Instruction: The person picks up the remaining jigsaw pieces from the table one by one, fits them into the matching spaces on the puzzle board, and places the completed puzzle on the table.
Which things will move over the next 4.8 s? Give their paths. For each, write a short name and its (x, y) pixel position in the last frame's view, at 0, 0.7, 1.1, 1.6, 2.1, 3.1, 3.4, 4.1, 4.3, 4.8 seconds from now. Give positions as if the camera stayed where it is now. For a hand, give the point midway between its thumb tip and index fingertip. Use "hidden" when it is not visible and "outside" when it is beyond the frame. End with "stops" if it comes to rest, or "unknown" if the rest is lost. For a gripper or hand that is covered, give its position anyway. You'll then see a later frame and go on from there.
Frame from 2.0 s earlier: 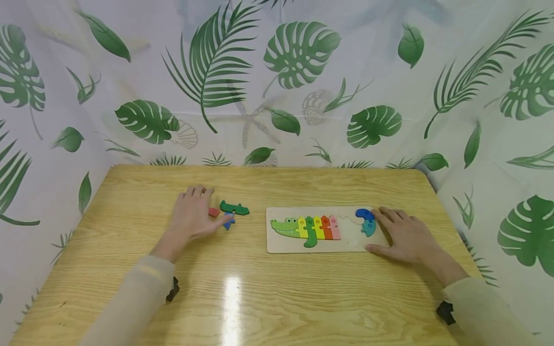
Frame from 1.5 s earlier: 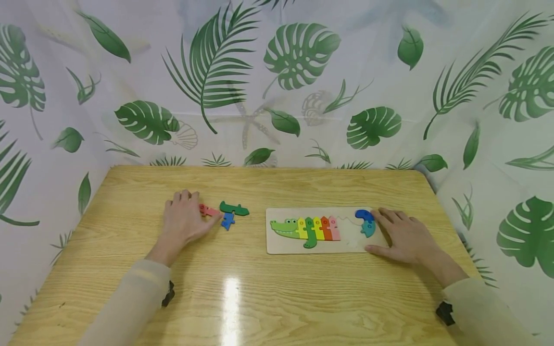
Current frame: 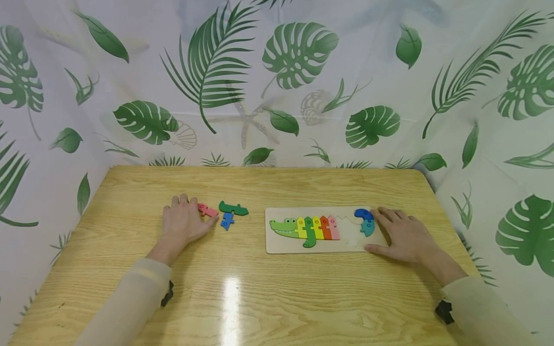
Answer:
coral pink puzzle piece: (208, 210) (207, 211) (209, 208) (221, 210) (237, 212) (278, 218) (289, 220) (310, 222) (316, 223) (326, 228)
left hand: (220, 209) (219, 209) (222, 206) (233, 206) (247, 207) (286, 213) (295, 215) (316, 216) (320, 218) (329, 221)

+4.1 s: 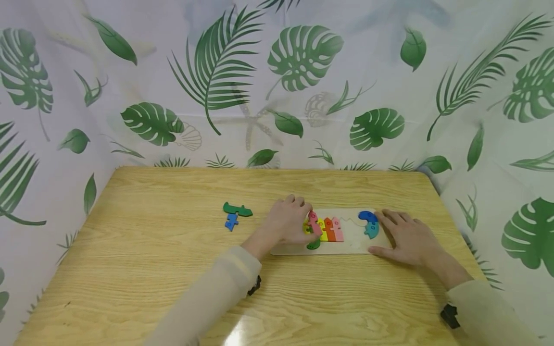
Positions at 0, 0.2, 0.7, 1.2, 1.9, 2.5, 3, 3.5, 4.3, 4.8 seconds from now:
coral pink puzzle piece: (314, 223) (320, 225) (330, 229) (336, 229) (342, 229) stops
left hand: (320, 218) (323, 220) (332, 222) (339, 223) (344, 223) stops

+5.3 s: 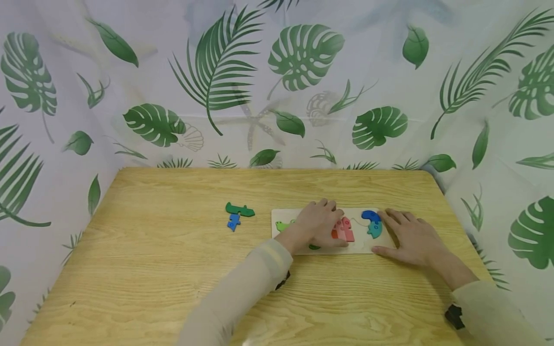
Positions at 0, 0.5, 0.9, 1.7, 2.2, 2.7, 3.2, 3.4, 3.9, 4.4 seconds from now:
left hand: (348, 225) (341, 223) (335, 222) (314, 219) (297, 212) (281, 205) (267, 206) (265, 206) (261, 208) (260, 208)

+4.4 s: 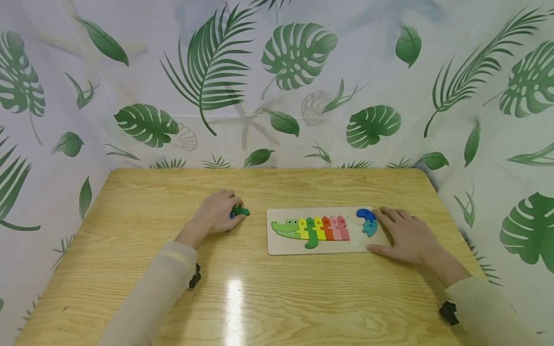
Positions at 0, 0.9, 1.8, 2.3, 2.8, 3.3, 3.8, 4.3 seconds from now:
dark green puzzle piece: (240, 210) (231, 204) (219, 204) (217, 207) (214, 210) (211, 212) (208, 213) (208, 215)
left hand: (256, 208) (245, 201) (233, 204) (232, 203) (229, 206) (226, 209) (223, 211) (224, 214)

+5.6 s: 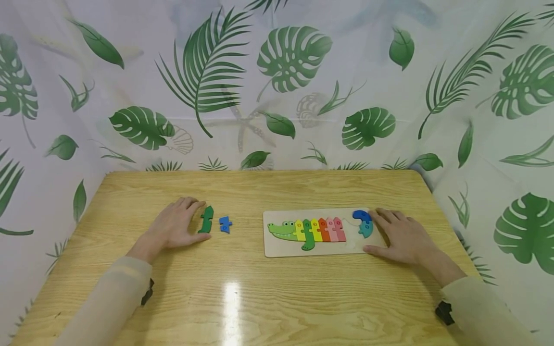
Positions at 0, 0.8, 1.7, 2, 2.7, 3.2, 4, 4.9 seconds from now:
dark green puzzle piece: (207, 219) (207, 218) (207, 219) (211, 218) (230, 221) (246, 223) (273, 226) (307, 224)
left hand: (223, 214) (227, 213) (226, 215) (229, 214) (246, 216) (260, 218) (285, 222) (315, 221)

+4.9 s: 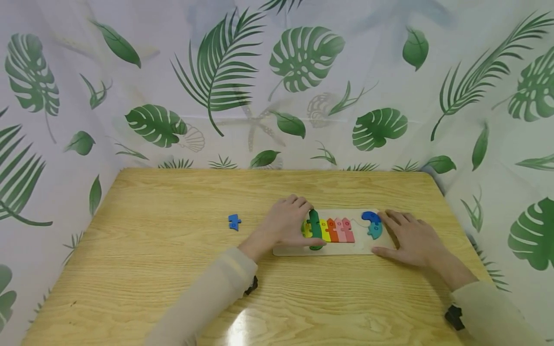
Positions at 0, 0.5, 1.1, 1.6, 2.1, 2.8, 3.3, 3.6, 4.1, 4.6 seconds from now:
dark green puzzle piece: (315, 224) (331, 224) (343, 225) (352, 226) (355, 228) (357, 232) stops
left hand: (323, 221) (337, 220) (348, 220) (357, 221) (359, 224) (362, 226) stops

